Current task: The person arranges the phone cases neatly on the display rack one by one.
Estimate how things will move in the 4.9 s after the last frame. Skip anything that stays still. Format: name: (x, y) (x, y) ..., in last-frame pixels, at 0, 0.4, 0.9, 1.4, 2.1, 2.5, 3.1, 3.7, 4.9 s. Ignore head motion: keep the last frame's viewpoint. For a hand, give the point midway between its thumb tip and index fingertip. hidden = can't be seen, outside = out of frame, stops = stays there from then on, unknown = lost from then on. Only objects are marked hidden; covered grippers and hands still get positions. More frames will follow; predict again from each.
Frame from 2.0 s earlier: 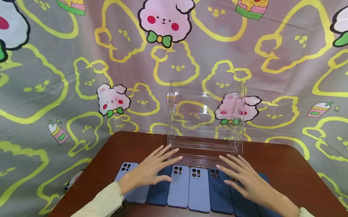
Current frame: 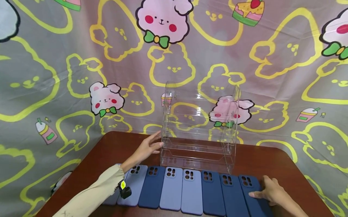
dark blue phone case: (256, 197) (257, 197) (256, 196) (258, 194) (258, 169) (248, 157) (233, 144) (217, 122) (193, 92)
right hand: (256, 191) (257, 192) (258, 194) (262, 186) (266, 163) (257, 151) (242, 136) (227, 115) (201, 87)

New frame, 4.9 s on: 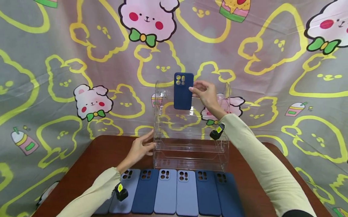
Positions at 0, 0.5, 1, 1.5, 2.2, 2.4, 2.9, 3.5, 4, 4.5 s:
dark blue phone case: (183, 91) (170, 93) stops
right hand: (191, 86) (177, 89) (176, 91) (179, 95) (202, 100) (209, 105) (240, 122) (235, 162) (226, 177) unknown

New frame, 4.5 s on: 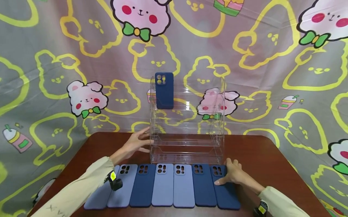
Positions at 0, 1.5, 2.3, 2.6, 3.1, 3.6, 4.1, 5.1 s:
dark blue phone case: hidden (227, 185) (228, 166) (224, 152) (218, 134) (214, 111) (212, 89) (202, 90)

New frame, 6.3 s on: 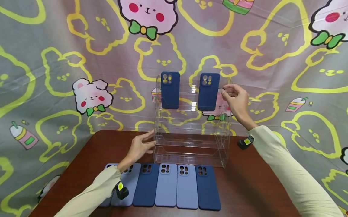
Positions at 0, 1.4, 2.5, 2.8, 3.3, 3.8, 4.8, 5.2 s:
dark blue phone case: (208, 187) (208, 187) (214, 189) (214, 188) (215, 188) (218, 187) (218, 171) (214, 163)
right hand: (223, 89) (208, 167) (211, 177) (212, 179) (216, 182) (220, 176) (221, 160) (218, 154)

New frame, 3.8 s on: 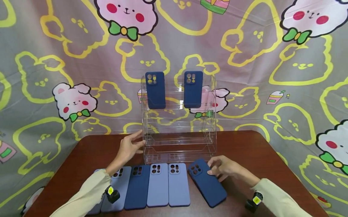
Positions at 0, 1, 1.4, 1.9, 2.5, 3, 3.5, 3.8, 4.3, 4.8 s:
dark blue phone case: (207, 182) (206, 167) (201, 159) (195, 142) (188, 122) (179, 107) (168, 103) (162, 105) (157, 109) (158, 109)
right hand: (208, 172) (208, 156) (205, 150) (202, 135) (196, 116) (187, 103) (175, 98) (168, 100) (163, 105) (165, 110)

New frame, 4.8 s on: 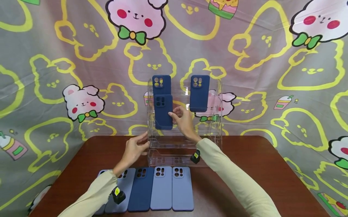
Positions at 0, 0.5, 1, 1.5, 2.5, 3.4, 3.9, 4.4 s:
light blue phone case: (183, 188) (183, 188) (183, 188) (183, 188) (183, 188) (185, 194) stops
right hand: (170, 113) (170, 116) (179, 123) (186, 134) (181, 176) (184, 184) (188, 180) (191, 179)

